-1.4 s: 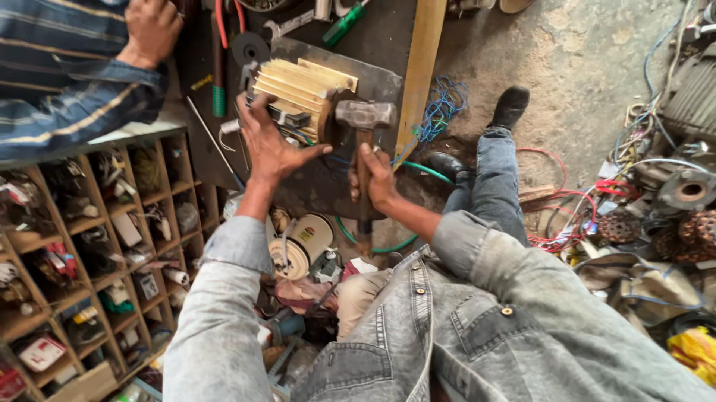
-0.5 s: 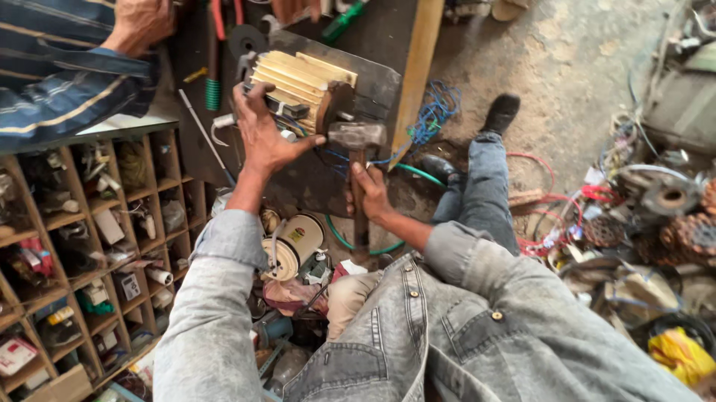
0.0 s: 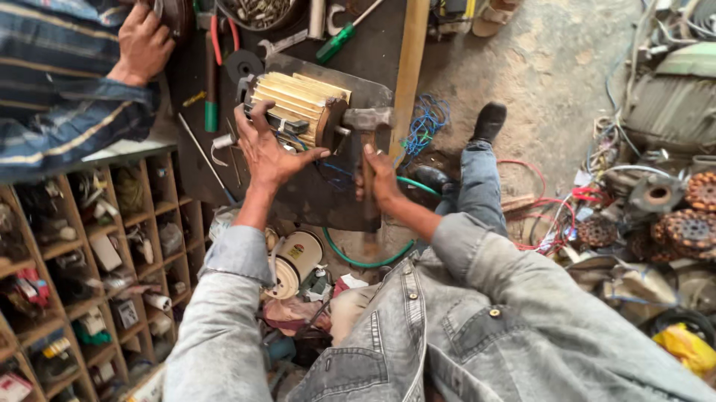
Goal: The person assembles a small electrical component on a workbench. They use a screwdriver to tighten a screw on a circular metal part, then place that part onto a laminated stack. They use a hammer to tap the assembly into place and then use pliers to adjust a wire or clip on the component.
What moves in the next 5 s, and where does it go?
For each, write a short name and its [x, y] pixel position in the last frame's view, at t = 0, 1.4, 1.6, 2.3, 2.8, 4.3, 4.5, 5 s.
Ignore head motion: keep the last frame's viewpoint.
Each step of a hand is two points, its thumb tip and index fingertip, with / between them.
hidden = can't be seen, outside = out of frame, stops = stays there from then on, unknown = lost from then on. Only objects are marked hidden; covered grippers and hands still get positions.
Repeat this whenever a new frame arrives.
gold finned electric motor: [298, 108] [296, 105] [301, 105] [311, 103] [315, 105] [339, 97] [337, 102] [327, 107]
hammer with wooden handle: [368, 156] outside outside outside [277, 6] [439, 64] [434, 146] [389, 160]
left hand: [326, 149]/[266, 101] [290, 97]/[247, 100] [290, 97]/[260, 108] [302, 98]/[264, 121] [307, 102]/[270, 119] [312, 66]/[287, 78] [306, 74]/[280, 88] [295, 76]/[266, 85]
right hand: [369, 145]/[362, 164] outside [257, 13]/[281, 11] [254, 30]/[277, 32] [234, 16]/[259, 22] [433, 35]/[414, 54] [446, 127]/[420, 140] [399, 146]/[380, 168]

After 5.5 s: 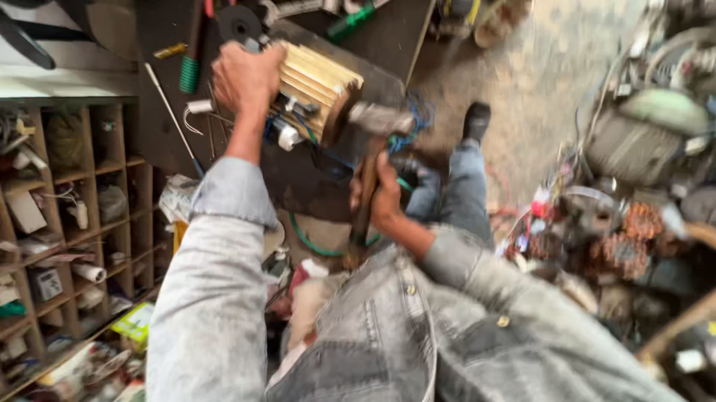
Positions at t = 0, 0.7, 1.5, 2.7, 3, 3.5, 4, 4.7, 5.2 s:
gold finned electric motor: [311, 92] [312, 94] [321, 87] [299, 89] [299, 89] [299, 89] [299, 89] [301, 98] [303, 105]
hammer with wooden handle: [371, 165] [388, 163] outside outside stops
long thin metal bolt: hidden hidden hidden [236, 129] [245, 148] [339, 43] [389, 106] [374, 105] [369, 118]
left hand: [276, 37]/[234, 38] [281, 47]/[249, 59] [274, 35]/[261, 53] [235, 129]/[226, 133] [257, 135]/[261, 135] [367, 135]/[350, 134] [294, 144]/[261, 152] [328, 156]/[308, 145] [328, 161]/[312, 150]
right hand: [386, 157]/[358, 170] [412, 144]/[381, 155] outside [557, 2]/outside [527, 87]/[536, 72] [359, 106]/[346, 92] [413, 118]/[408, 110] [390, 111]/[384, 107] [382, 130]/[383, 134]

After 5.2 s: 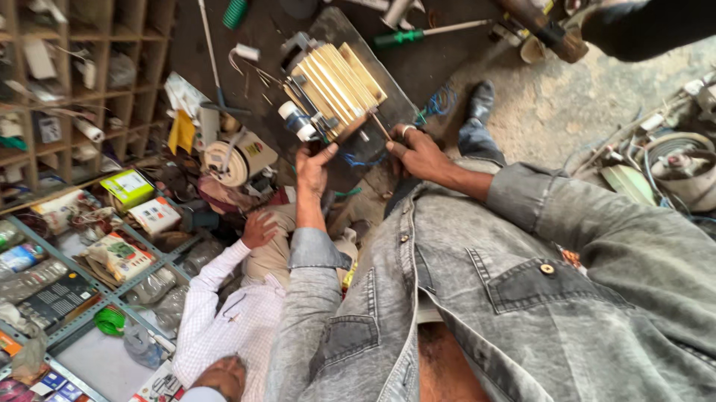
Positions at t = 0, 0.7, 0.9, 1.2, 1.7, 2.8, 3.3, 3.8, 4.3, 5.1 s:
gold finned electric motor: [331, 92] [331, 90] [332, 91] [332, 90] [336, 88] [362, 86] [352, 84] [347, 84] [349, 83] [341, 80]
red-handled pliers: hidden hidden hidden hidden hidden outside outside [458, 57] [435, 64] [444, 49]
left hand: [336, 145]/[326, 127] [336, 146]/[328, 131] [337, 146]/[328, 132] [338, 146]/[330, 133] [342, 142]/[336, 130] [373, 135]/[354, 116] [366, 138]/[354, 124] [353, 134]/[336, 120] stops
right hand: [387, 143]/[387, 144] [399, 144]/[398, 140] [396, 140]/[397, 134] [397, 140]/[393, 128] [433, 135]/[430, 126] outside outside [510, 59]/[488, 64] [481, 50]/[465, 60] [469, 37]/[447, 37]

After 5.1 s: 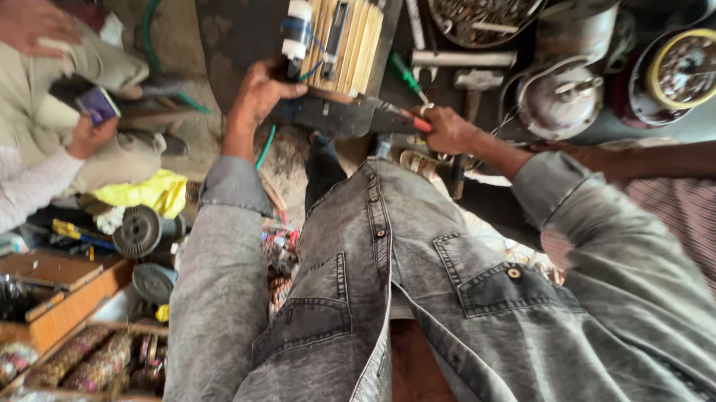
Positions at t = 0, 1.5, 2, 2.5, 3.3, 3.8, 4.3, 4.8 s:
hammer with wooden handle: [469, 109] hidden [345, 160] [348, 157] [474, 130] [441, 166] stops
red-handled pliers: [405, 115] hidden hidden [475, 40] [475, 40] [475, 40] hidden hidden
left hand: [304, 90]/[291, 59] [292, 96]/[299, 48] [285, 84]/[294, 46] [287, 83]/[303, 48] [294, 92]/[304, 57] [273, 78]/[265, 38] [319, 101]/[328, 44] [338, 104]/[342, 74]

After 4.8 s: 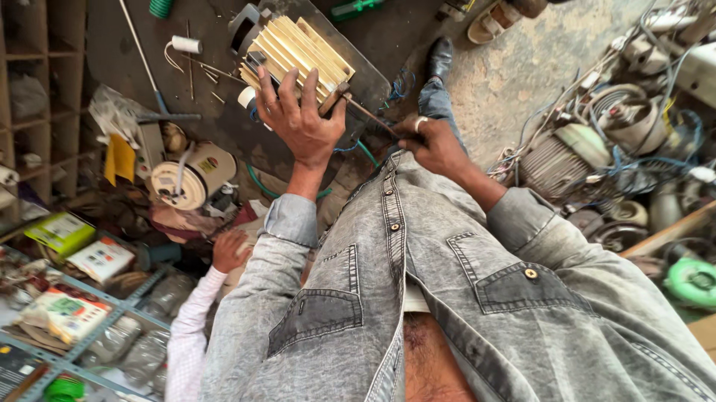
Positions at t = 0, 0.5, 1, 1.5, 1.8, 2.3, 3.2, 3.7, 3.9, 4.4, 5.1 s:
gold finned electric motor: [298, 61] [298, 60] [299, 59] [298, 60] [300, 62] [298, 72] [291, 82] [291, 84] [290, 83] [289, 82] [297, 69]
long thin metal bolt: [371, 115] [370, 111] [372, 112] [365, 113] [353, 102] [344, 100] [339, 104] [340, 104] [340, 102] [337, 104] [350, 83]
left hand: [344, 93]/[317, 74] [346, 91]/[319, 73] [341, 89]/[317, 75] [341, 89]/[317, 75] [322, 93]/[284, 69] [263, 50]/[253, 20] [248, 8]/[244, 4] [259, 11]/[258, 20] [255, 11]/[253, 17] [258, 6]/[255, 16] outside
right hand: [402, 144]/[395, 129] [402, 142]/[396, 126] [402, 142]/[394, 127] [393, 146]/[386, 130] [365, 118]/[371, 100] [347, 111]/[352, 106] [341, 108]/[341, 108] [342, 110]/[344, 107] [340, 109]/[345, 103] [338, 108]/[337, 110] [352, 91]/[355, 82]

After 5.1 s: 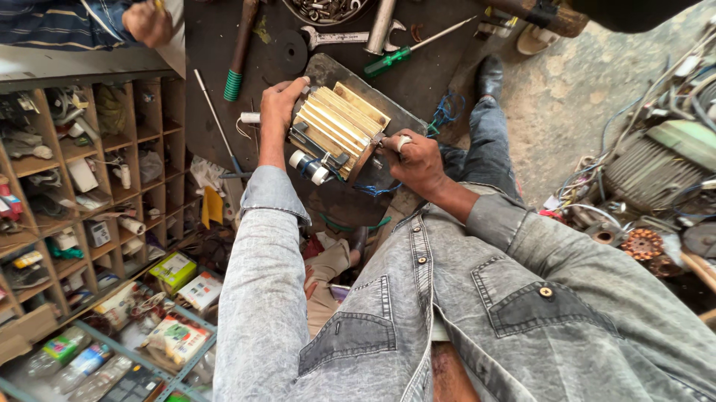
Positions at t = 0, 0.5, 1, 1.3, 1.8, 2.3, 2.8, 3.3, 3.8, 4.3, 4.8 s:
gold finned electric motor: [338, 131] [349, 125] [370, 129] [369, 128] [361, 130] [351, 132] [350, 132] [344, 131] [344, 131] [348, 133] [350, 131]
hammer with wooden handle: [539, 12] outside [379, 4] [315, 61] outside [481, 4] hidden hidden hidden hidden hidden
long thin metal bolt: [379, 143] hidden hidden hidden hidden hidden [394, 143] [387, 144] stops
left hand: [306, 74]/[305, 82] [302, 74]/[310, 80] [326, 68]/[317, 79] [324, 74]/[320, 79] [320, 70]/[314, 83] [309, 79]/[310, 84] [306, 80]/[308, 97] [300, 76]/[306, 94] [303, 94]/[315, 84] [307, 93]/[322, 90] [308, 91]/[324, 88]
right hand: [382, 149]/[383, 142] outside [367, 25]/[380, 32] [301, 72]/[321, 56] [333, 6]/outside [416, 125]/[416, 117] [394, 152]/[397, 155] [390, 147]/[388, 152] [389, 149]/[390, 146] [388, 150]/[390, 145] [395, 147]/[391, 155]

